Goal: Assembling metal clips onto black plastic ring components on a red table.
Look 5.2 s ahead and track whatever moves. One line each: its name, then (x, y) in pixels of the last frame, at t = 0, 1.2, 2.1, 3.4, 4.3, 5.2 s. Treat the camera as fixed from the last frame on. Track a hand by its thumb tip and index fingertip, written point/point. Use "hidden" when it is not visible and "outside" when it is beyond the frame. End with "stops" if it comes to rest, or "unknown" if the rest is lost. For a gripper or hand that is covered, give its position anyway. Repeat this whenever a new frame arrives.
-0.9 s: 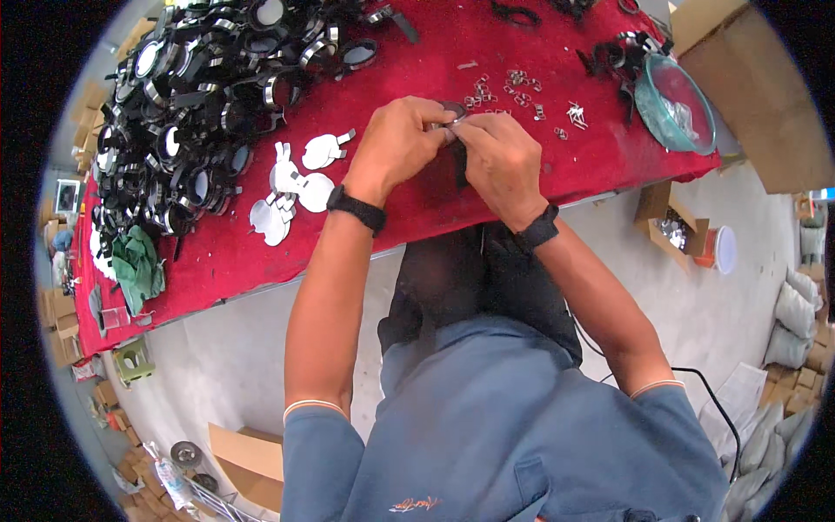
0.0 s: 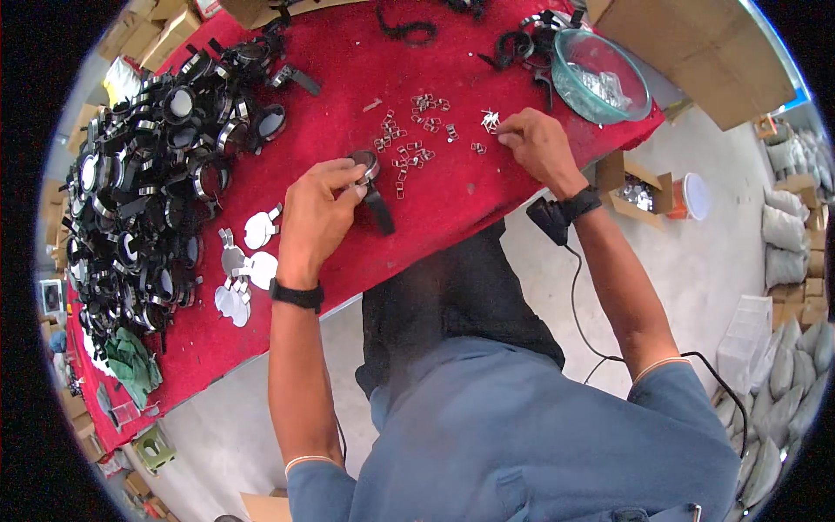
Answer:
small black hand tool: (544, 87) (544, 87) (544, 87) (540, 87) (535, 110) (393, 164)
small silver pin: (494, 130) (380, 176) (369, 179) hidden hidden hidden
left hand: (357, 188)/(359, 166) (357, 192)/(358, 169) (353, 193)/(353, 172) (378, 220)/(360, 177) (383, 218)/(366, 176) (399, 210)/(375, 171)
right hand: (504, 134)/(504, 129) (389, 169)/(383, 170) (373, 176)/(376, 182) (537, 108)/(538, 106) (538, 133)/(542, 126) (400, 186)/(408, 178)

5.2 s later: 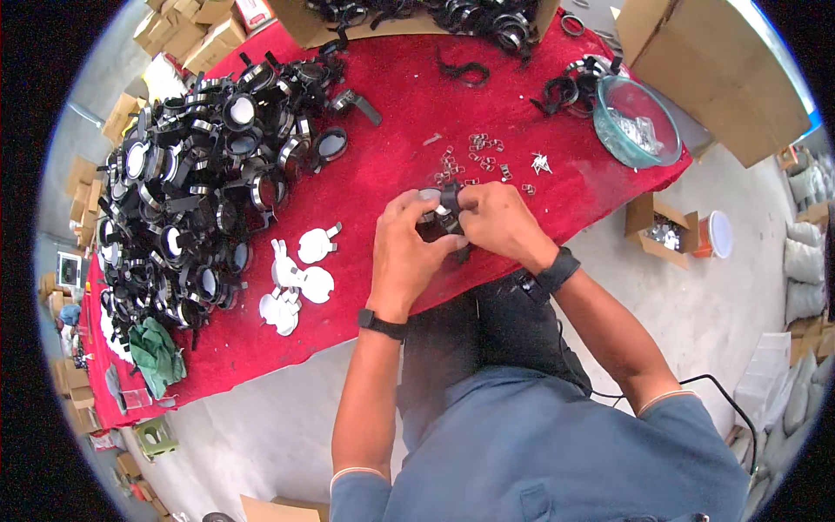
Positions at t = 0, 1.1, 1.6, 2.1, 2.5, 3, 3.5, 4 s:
small black hand tool: (451, 198) (556, 149) (565, 154) (565, 154) (565, 154) (566, 144) (453, 188) (447, 192)
left hand: (453, 241)/(433, 203) (436, 224)/(427, 197) (430, 223)/(424, 197) (429, 222)/(422, 197) (433, 220)/(424, 198) (456, 242)/(433, 195) (456, 232)/(435, 195) (451, 223)/(435, 195)
right hand: (455, 219)/(462, 212) (553, 155)/(558, 151) (440, 207)/(441, 217) (444, 206)/(442, 207) (459, 224)/(451, 212) (549, 146)/(560, 147) (452, 215)/(460, 204) (448, 218)/(451, 204)

